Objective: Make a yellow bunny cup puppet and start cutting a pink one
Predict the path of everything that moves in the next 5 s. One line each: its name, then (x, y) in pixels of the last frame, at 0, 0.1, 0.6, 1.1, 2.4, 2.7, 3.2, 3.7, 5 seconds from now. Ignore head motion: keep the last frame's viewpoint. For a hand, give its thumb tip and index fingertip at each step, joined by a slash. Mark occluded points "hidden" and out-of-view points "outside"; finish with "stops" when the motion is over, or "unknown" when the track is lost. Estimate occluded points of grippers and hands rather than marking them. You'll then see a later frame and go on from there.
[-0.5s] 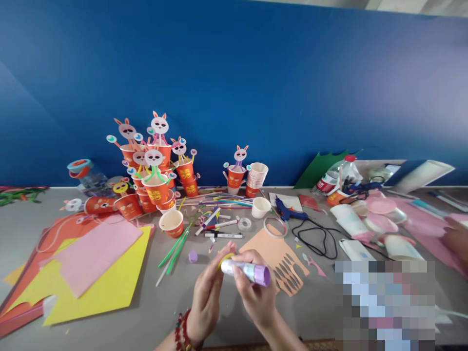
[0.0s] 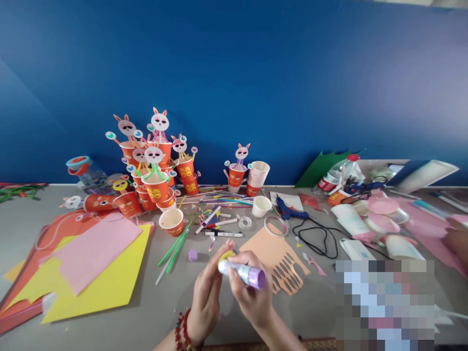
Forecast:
purple glue stick: (243, 272) (247, 270) (246, 270) (256, 266) (260, 254) (264, 256) (225, 253) hidden (246, 240)
yellow paper bunny face: (226, 258) (227, 258) (228, 257) (222, 261) (214, 255) (209, 255) (177, 258) (192, 263) (215, 291)
left hand: (221, 271)/(228, 248) (221, 270)/(228, 248) (222, 271)/(229, 249) (217, 267)/(223, 246) (210, 252)/(212, 243) (208, 250)/(209, 241) (175, 251)/(177, 242) (191, 254)/(191, 249) (220, 288)/(226, 279)
right hand: (234, 266)/(232, 263) (234, 266)/(233, 263) (237, 263)/(236, 261) (245, 260)/(244, 260) (269, 254)/(258, 249) (275, 255)/(261, 247) (230, 261)/(226, 250) unknown

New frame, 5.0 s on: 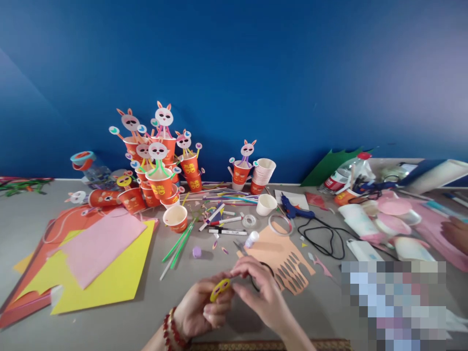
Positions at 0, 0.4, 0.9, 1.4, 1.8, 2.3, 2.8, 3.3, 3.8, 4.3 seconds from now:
yellow paper bunny face: (221, 290) (218, 274) (213, 271) (213, 275) (223, 280) (226, 280) (226, 280) (225, 280) (224, 279) (206, 280)
small pink paper bunny ear: (224, 250) (224, 250) (225, 250) (223, 250) (225, 263) (226, 264) (225, 263) (225, 263) (223, 261) (205, 264)
left hand: (225, 287)/(232, 278) (214, 266)/(218, 274) (212, 270)/(211, 278) (210, 275)/(213, 280) (218, 277)/(216, 289) (222, 274)/(220, 286) (223, 274)/(221, 286) (223, 273)/(220, 287) (221, 273)/(218, 287) (203, 275)/(202, 287)
right hand: (241, 282)/(238, 275) (228, 274)/(231, 282) (229, 251)/(226, 253) (225, 253)/(223, 253) (225, 257)/(227, 263) (226, 257)/(229, 264) (225, 258)/(230, 265) (226, 260)/(229, 266) (228, 254)/(225, 258) (219, 246)/(213, 246)

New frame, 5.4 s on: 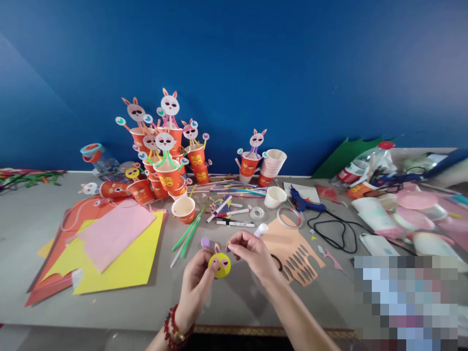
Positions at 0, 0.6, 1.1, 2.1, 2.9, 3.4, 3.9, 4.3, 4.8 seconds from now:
yellow paper bunny face: (219, 265) (227, 264) (228, 264) stops
left hand: (217, 260)/(215, 272) (223, 260)/(222, 271) (224, 260)/(224, 271) (226, 259)/(225, 271) (225, 259)/(223, 271) (225, 259)/(224, 270) (223, 259)/(222, 272) (222, 253)/(225, 256) (224, 252)/(225, 257)
right hand: (228, 243)/(229, 246) (234, 246)/(237, 250) (236, 247)/(240, 250) (236, 248)/(240, 252) (235, 253)/(239, 241) (240, 250)/(238, 245) (232, 256)/(235, 260) (232, 256)/(237, 263) (232, 256)/(238, 263)

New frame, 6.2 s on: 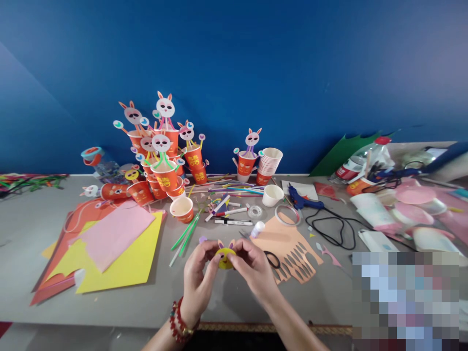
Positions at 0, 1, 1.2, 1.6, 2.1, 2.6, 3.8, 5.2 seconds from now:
yellow paper bunny face: (225, 258) (226, 258) (228, 258) (230, 260) (229, 258) (229, 253) (237, 252) (230, 278)
small pink paper bunny ear: (220, 244) (221, 244) (222, 245) (225, 246) (225, 245) (223, 240) (234, 238) (231, 303)
small pink paper bunny ear: (232, 244) (234, 247) (234, 248) (237, 250) (237, 249) (235, 241) (245, 240) (245, 296)
left hand: (217, 254)/(220, 246) (216, 257)/(211, 245) (216, 258)/(212, 245) (220, 259)/(216, 246) (217, 257)/(213, 243) (217, 253)/(212, 242) (216, 252)/(215, 261) (213, 276)/(226, 270)
right hand: (228, 252)/(232, 259) (250, 245)/(246, 243) (247, 248)/(245, 245) (248, 244)/(244, 255) (253, 245)/(254, 265) (236, 261)/(237, 262) (242, 255)/(246, 263) (250, 260)/(249, 266)

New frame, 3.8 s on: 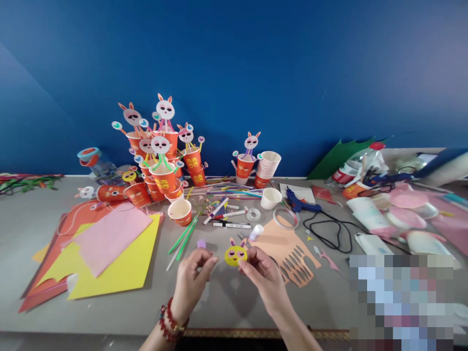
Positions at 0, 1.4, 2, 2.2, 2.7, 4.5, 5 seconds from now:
yellow paper bunny face: (235, 256) (229, 283) (228, 263) (230, 266) (232, 260) (213, 255) (216, 257)
small pink paper bunny ear: (233, 242) (230, 309) (220, 253) (225, 253) (226, 248) (214, 239) (217, 240)
small pink paper bunny ear: (244, 244) (245, 302) (233, 252) (236, 254) (237, 251) (206, 244) (210, 245)
blue hot glue gun: (301, 205) (301, 205) (301, 205) (301, 205) (301, 205) (329, 231) (251, 262)
left hand: (215, 256)/(213, 265) (212, 281)/(225, 275) (221, 265)/(219, 271) (225, 268)/(220, 275) (226, 262)/(223, 264) (222, 249)/(222, 255) (224, 248)/(229, 252)
right hand: (241, 259)/(245, 267) (249, 264)/(247, 270) (246, 264)/(245, 263) (239, 263)/(239, 257) (236, 263)/(236, 266) (308, 234)/(298, 233) (254, 271)/(260, 275)

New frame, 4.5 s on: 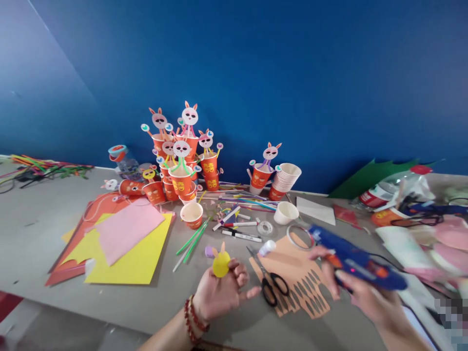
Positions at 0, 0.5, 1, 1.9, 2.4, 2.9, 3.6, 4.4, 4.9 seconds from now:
blue hot glue gun: (355, 261) (260, 279) (259, 277) (259, 275) (259, 276) (259, 277) (257, 279) (258, 279) (265, 281)
left hand: (231, 259)/(230, 266) (233, 259)/(237, 265) stops
right hand: (330, 261)/(317, 257) (264, 291)/(270, 297) (261, 286)/(272, 294) (262, 286)/(273, 293) (261, 287)/(272, 293) (263, 288)/(272, 295) (260, 291)/(271, 296) (261, 290)/(271, 296) (266, 291)/(274, 297)

